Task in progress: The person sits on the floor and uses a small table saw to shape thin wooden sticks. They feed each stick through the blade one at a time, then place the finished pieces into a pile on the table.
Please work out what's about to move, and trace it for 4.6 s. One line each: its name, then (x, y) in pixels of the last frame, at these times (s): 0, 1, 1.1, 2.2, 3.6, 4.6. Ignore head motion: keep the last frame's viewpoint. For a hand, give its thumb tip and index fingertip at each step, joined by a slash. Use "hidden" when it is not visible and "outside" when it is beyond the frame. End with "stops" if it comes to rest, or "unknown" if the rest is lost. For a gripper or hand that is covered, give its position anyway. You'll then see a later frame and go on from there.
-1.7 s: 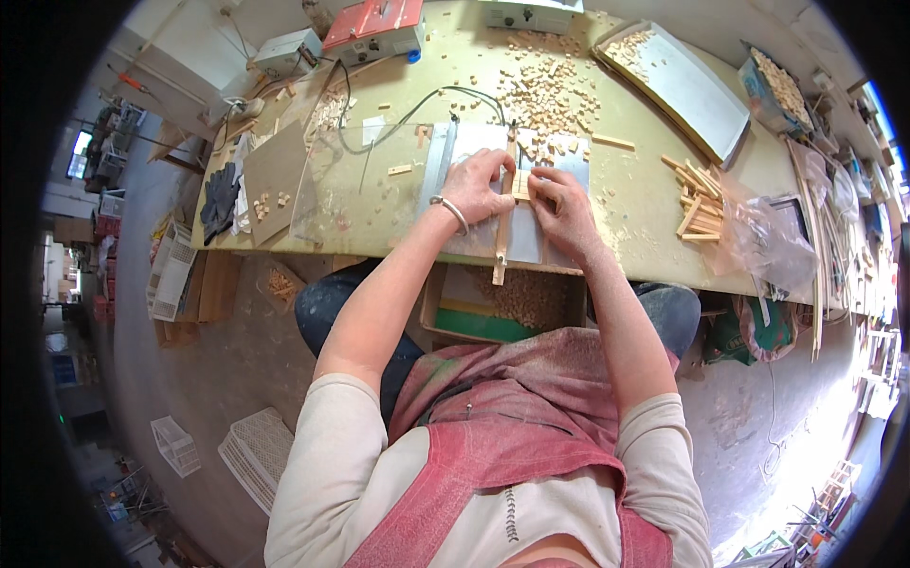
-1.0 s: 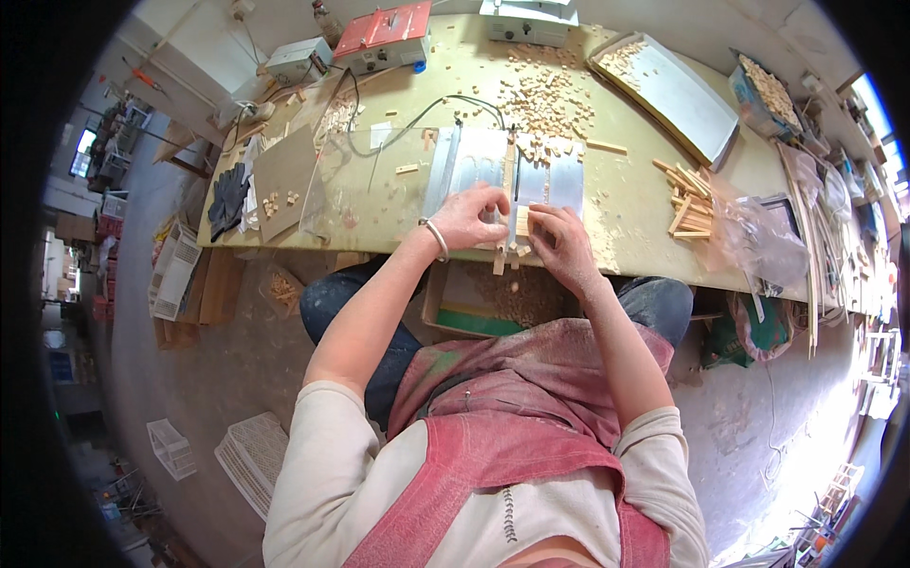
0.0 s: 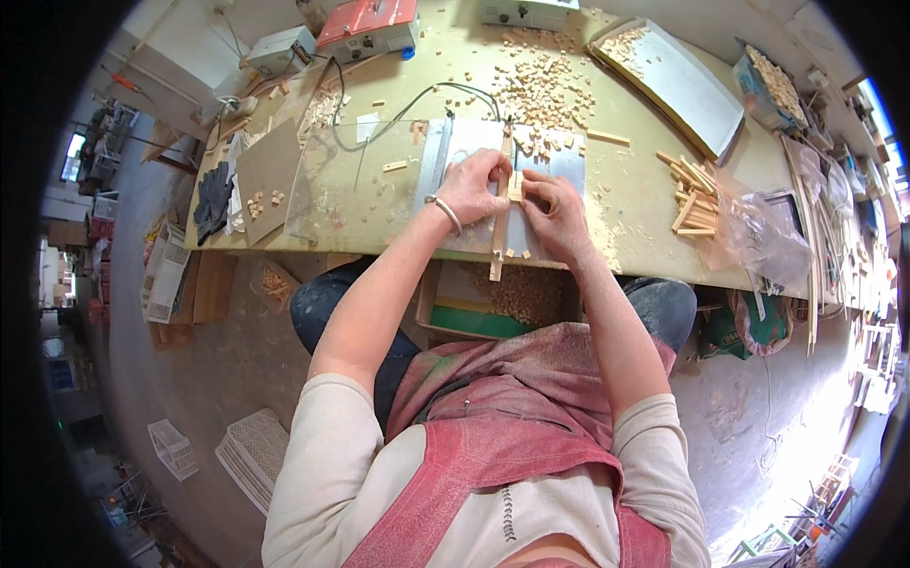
bunch of short wooden stick ends: (515, 186) (514, 218) (515, 219) (511, 219) (514, 186) (501, 266)
left hand: (507, 199)/(504, 171) (507, 229)/(503, 200) (506, 228)/(503, 200) (507, 235)/(500, 204) (506, 201)/(505, 172) (495, 257)/(493, 241)
right hand: (525, 202)/(524, 188) (523, 235)/(520, 217) (523, 235)/(521, 216) (523, 233)/(524, 209) (634, 238)/(641, 221) (618, 236)/(628, 220)

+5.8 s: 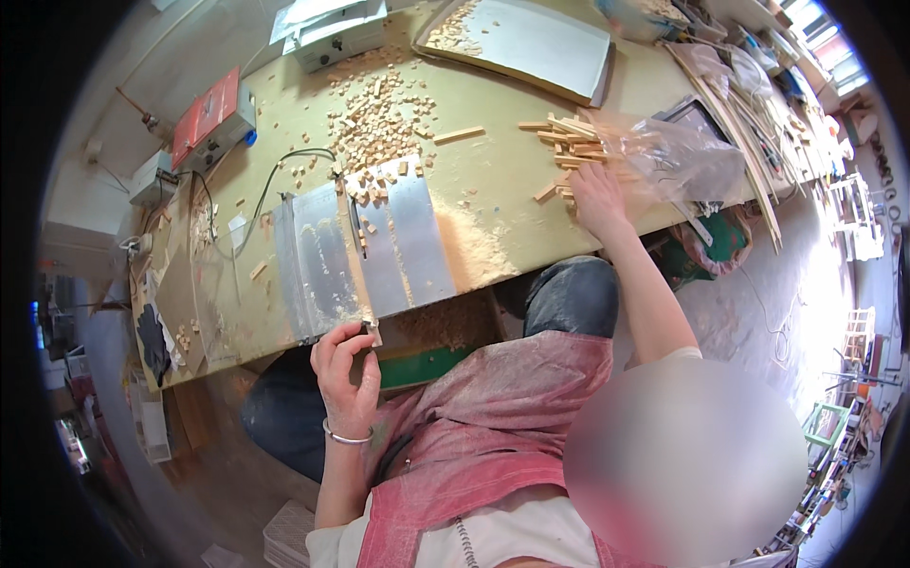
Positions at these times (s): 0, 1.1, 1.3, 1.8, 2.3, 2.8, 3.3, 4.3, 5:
bunch of thin wooden sticks: (566, 190) (549, 211) (557, 213) (550, 213) (552, 216) (547, 215) (429, 281) (403, 270) (404, 270)
left hand: (370, 357)/(369, 341) (368, 358)/(368, 343) (370, 357)/(370, 342) (374, 356)/(373, 343) (373, 358)/(372, 345) (377, 309)/(367, 283) (368, 310)/(356, 280) (381, 317)/(361, 287) (381, 300)/(360, 261)
right hand: (580, 197)/(574, 183) (567, 217)/(568, 214) (573, 216)/(574, 211) (565, 211)/(565, 200) (560, 226)/(560, 205) (557, 236)/(557, 207) (459, 285)/(447, 256) (420, 222)/(416, 205) (432, 209)/(417, 206)

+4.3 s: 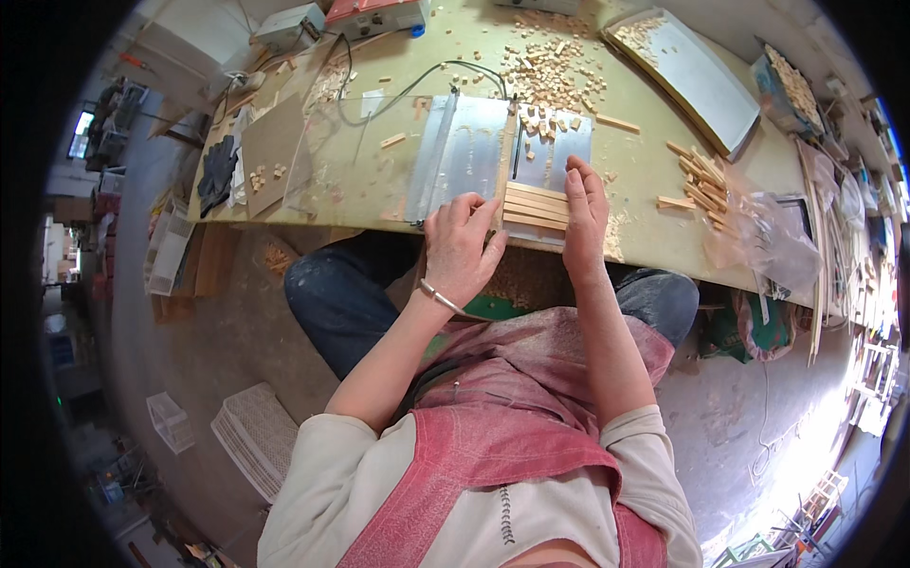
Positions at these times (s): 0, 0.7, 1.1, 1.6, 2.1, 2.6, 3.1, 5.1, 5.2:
bunch of thin wooden sticks: (536, 207) (537, 207) (539, 208) (526, 205) (517, 215) (521, 215) (532, 214) (529, 205) (530, 205)
left hand: (499, 237)/(495, 202) (501, 224)/(500, 180) (503, 223)/(505, 184) (506, 220)/(501, 174) (498, 229)/(494, 191) (487, 219)/(497, 188) (513, 206)/(512, 196) (504, 221)/(509, 183) (505, 222)/(509, 184)
right hand: (576, 174)/(572, 160) (590, 169)/(573, 160) (587, 172)/(570, 161) (548, 230)/(547, 189) (543, 236)/(536, 209) (541, 232)/(539, 210) (552, 229)/(561, 221) (552, 195)/(557, 174) (548, 198)/(555, 175)

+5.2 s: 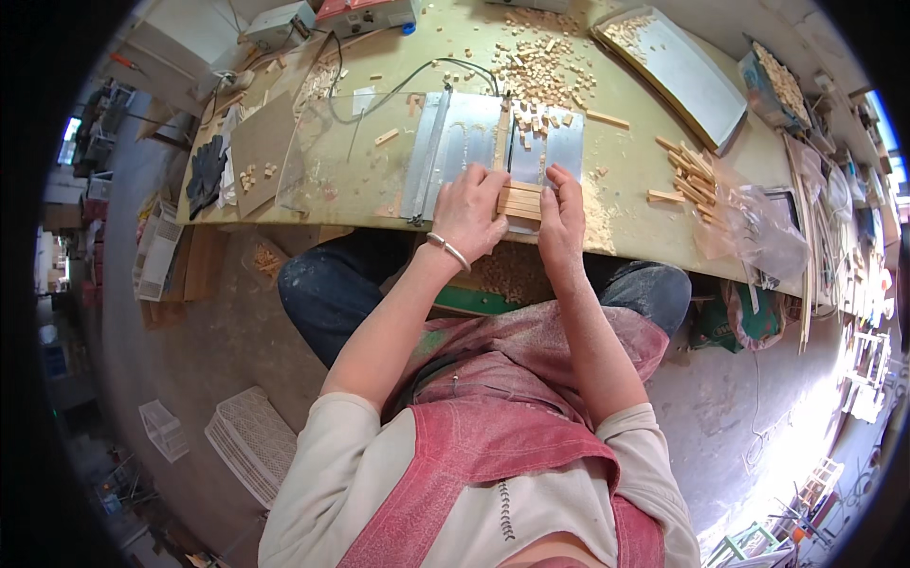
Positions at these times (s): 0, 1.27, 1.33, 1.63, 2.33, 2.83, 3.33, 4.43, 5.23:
bunch of thin wooden sticks: (523, 200) (528, 185) (527, 185) (523, 196) (519, 190) (525, 186) (524, 181) (527, 160) (541, 205)
left hand: (498, 217)/(503, 180) (487, 245)/(477, 198) (488, 245)/(479, 199) (487, 247)/(478, 202) (481, 247)/(474, 206) (480, 253)/(473, 210) (481, 255)/(477, 212) (483, 258)/(477, 216) (464, 261)/(460, 219)
right hand: (540, 193)/(547, 171) (532, 201)/(536, 170) (532, 201)/(535, 170) (529, 211)/(533, 179) (522, 208)/(527, 176) (530, 203)/(534, 170) (528, 198)/(532, 166) (530, 175)/(534, 144) (544, 221)/(547, 187)

